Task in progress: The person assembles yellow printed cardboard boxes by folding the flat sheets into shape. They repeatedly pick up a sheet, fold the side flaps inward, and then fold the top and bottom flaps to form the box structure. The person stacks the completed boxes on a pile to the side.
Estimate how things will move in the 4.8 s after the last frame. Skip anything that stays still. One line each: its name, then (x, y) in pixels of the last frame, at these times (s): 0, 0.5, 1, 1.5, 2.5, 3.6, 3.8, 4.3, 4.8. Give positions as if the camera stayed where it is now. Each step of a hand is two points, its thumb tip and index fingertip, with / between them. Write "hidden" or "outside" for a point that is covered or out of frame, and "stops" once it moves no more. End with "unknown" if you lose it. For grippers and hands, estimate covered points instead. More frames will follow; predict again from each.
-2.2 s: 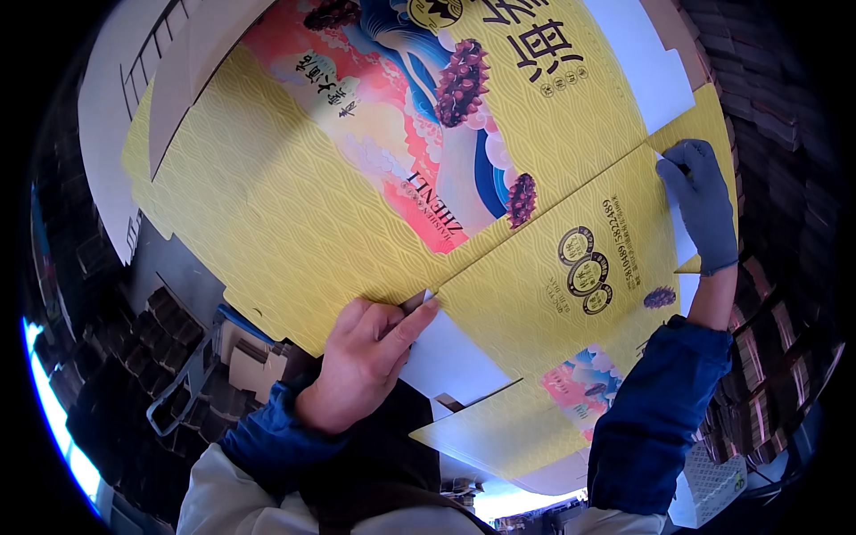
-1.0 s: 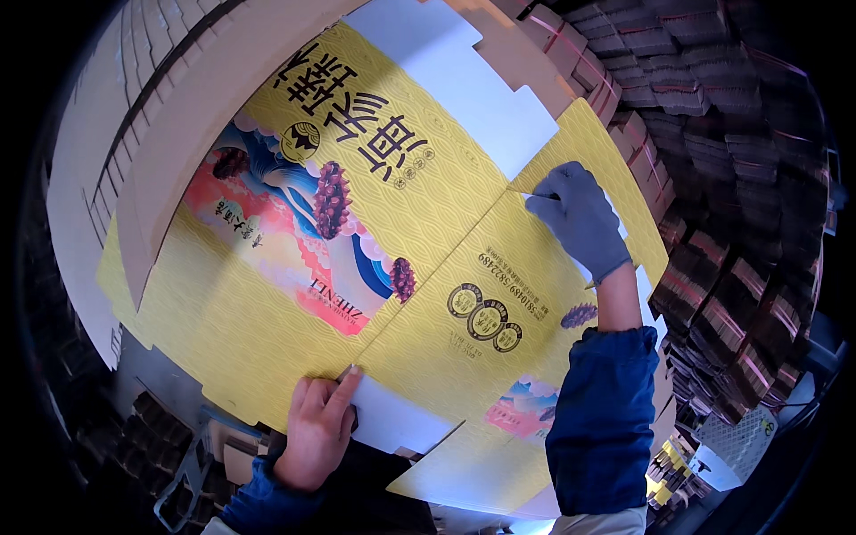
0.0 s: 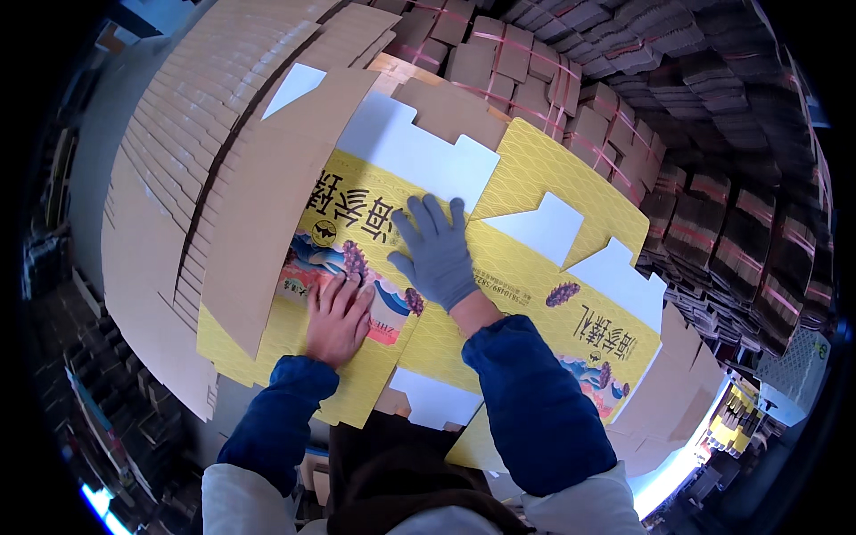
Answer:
yellow printed cardboard box blank: (435, 294) (436, 287) (430, 303) (426, 299) hidden (561, 376) (570, 379) (547, 349) (567, 361)
left hand: (365, 316)/(369, 289) (368, 312)/(372, 286) (371, 314)/(375, 282) (342, 340)/(363, 320) unknown
right hand: (392, 255)/(399, 214) (404, 199)/(416, 161) (360, 313)/(378, 277) (361, 375)/(380, 342) unknown

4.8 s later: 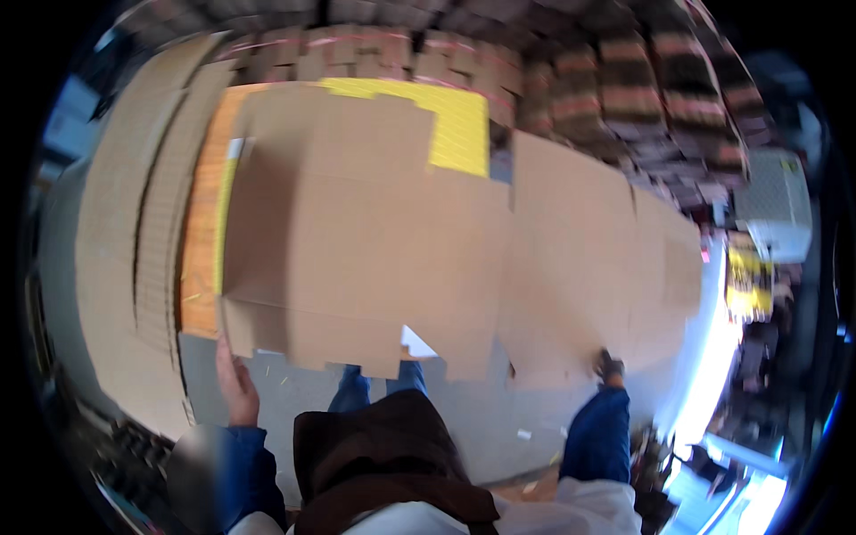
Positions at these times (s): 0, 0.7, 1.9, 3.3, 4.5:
yellow printed cardboard box blank: (461, 261) (447, 266) (317, 246) (313, 269) (314, 270)
left hand: (237, 362)/(224, 337) (220, 366)/(209, 338) (271, 364)/(282, 339) (261, 372)/(277, 339) (263, 369)/(279, 338)
right hand: (605, 347)/(603, 356) (579, 357)/(572, 365) (345, 356)/(341, 328) (369, 383)/(360, 386) (367, 385)/(360, 387)

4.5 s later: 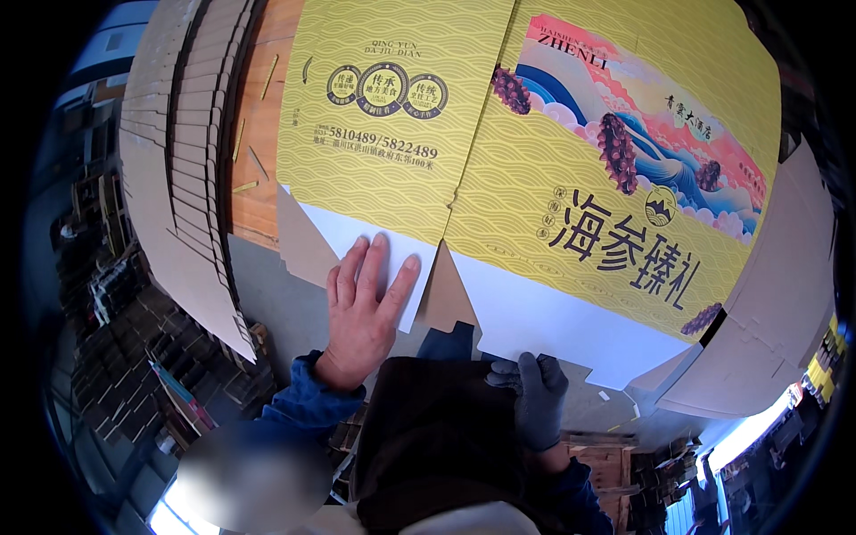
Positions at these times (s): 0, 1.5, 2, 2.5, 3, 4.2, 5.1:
yellow printed cardboard box blank: (502, 160) (545, 90) (554, 73) (530, 57) (549, 77) (545, 95) (534, 46)
left hand: (374, 299)/(410, 260) (393, 305)/(410, 274) (401, 167)/(392, 123) (401, 187)/(394, 134) (411, 157)/(410, 109) (344, 148)/(299, 120) (709, 203)/(696, 171)
right hand: (526, 357)/(513, 353) (475, 125)/(486, 75) (379, 115)/(388, 72) outside (406, 107)/(418, 51) (708, 229)/(729, 234) (766, 317)/(780, 313)

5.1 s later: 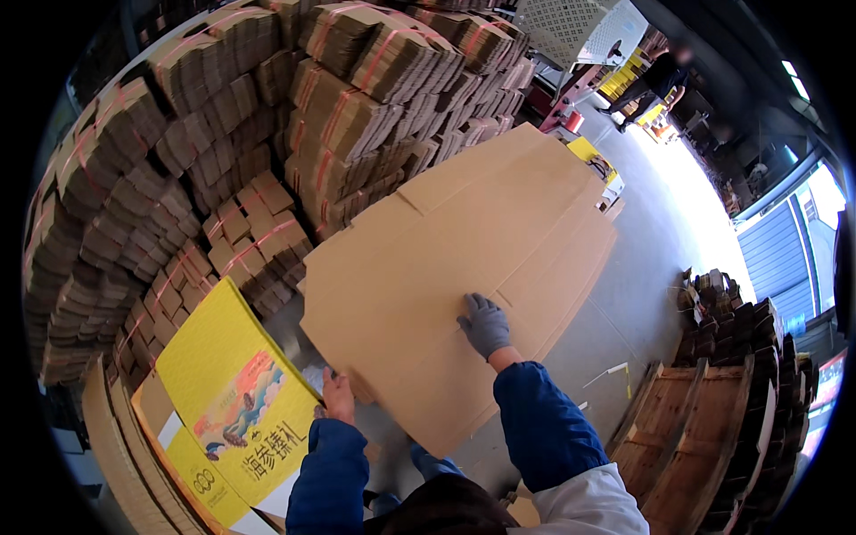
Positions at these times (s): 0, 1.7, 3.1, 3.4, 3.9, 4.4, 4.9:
yellow printed cardboard sheet: hidden outside outside (241, 438) (228, 428) hidden (231, 493)
yellow printed cardboard sheet: (461, 274) (265, 330) (355, 241) (381, 252) (344, 283) (335, 282) (411, 254)
left hand: (342, 372)/(331, 365) outside (323, 493)/(296, 481) (245, 482)/(233, 486) (217, 446)/(219, 448) (186, 495)/(164, 482) (247, 530)/(232, 514)
right hand: (460, 319)/(468, 295) (396, 35)/(419, 25) (618, 124)/(593, 100) (570, 163)/(562, 134) (552, 237)/(571, 166) (525, 163)/(544, 95) (582, 114)/(578, 79)

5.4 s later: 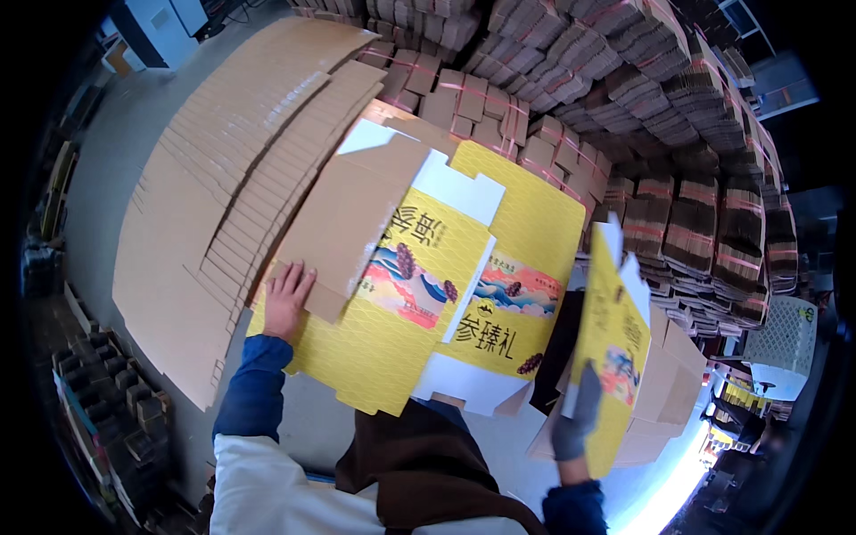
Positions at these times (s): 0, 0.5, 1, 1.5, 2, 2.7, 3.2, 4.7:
yellow printed cardboard sheet: (388, 274) (376, 266) (382, 268) (376, 268) (378, 271) (375, 280) (369, 271) (367, 273)
yellow printed cardboard sheet: (613, 348) (551, 335) (530, 323) (522, 317) (519, 317) (510, 320) (516, 314) (515, 312)
left hand: (296, 299)/(309, 273) (445, 398)/(435, 376) (434, 379)/(429, 366) (432, 375)/(432, 350) (435, 373)/(435, 349) stops
right hand: (577, 399)/(593, 374) (450, 398)/(470, 368) (515, 242)/(515, 228) (508, 234)/(514, 234) (507, 234)/(515, 234) (514, 226)/(519, 224) (509, 231)/(514, 230) (507, 231)/(515, 229)

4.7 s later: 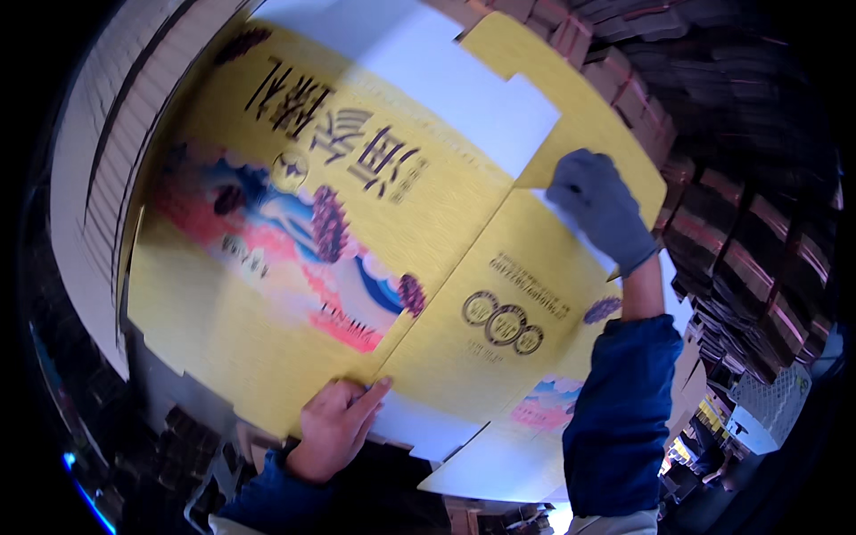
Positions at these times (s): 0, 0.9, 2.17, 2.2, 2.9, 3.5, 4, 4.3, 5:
yellow printed cardboard sheet: (294, 221) (297, 255) (304, 221) (302, 220) (301, 216) (289, 220) (286, 216) (275, 232) hidden
yellow printed cardboard sheet: (535, 354) (558, 356) (551, 352) (550, 355) (570, 356) (546, 372) (550, 376) (551, 388) outside
left hand: (375, 409)/(390, 383) (384, 409)/(395, 380) (382, 403)/(390, 376) (382, 402)/(390, 377) (340, 289)/(352, 251) (355, 281)/(369, 239) (360, 274)/(368, 229) (234, 352)/(256, 331) unknown
right hand: (559, 195)/(572, 195) (580, 183)/(587, 179) (477, 266)/(512, 215) (477, 266)/(511, 214) (398, 202)/(428, 148) (361, 262)/(396, 213) (340, 298)/(377, 258) (342, 431)/(383, 404) unknown

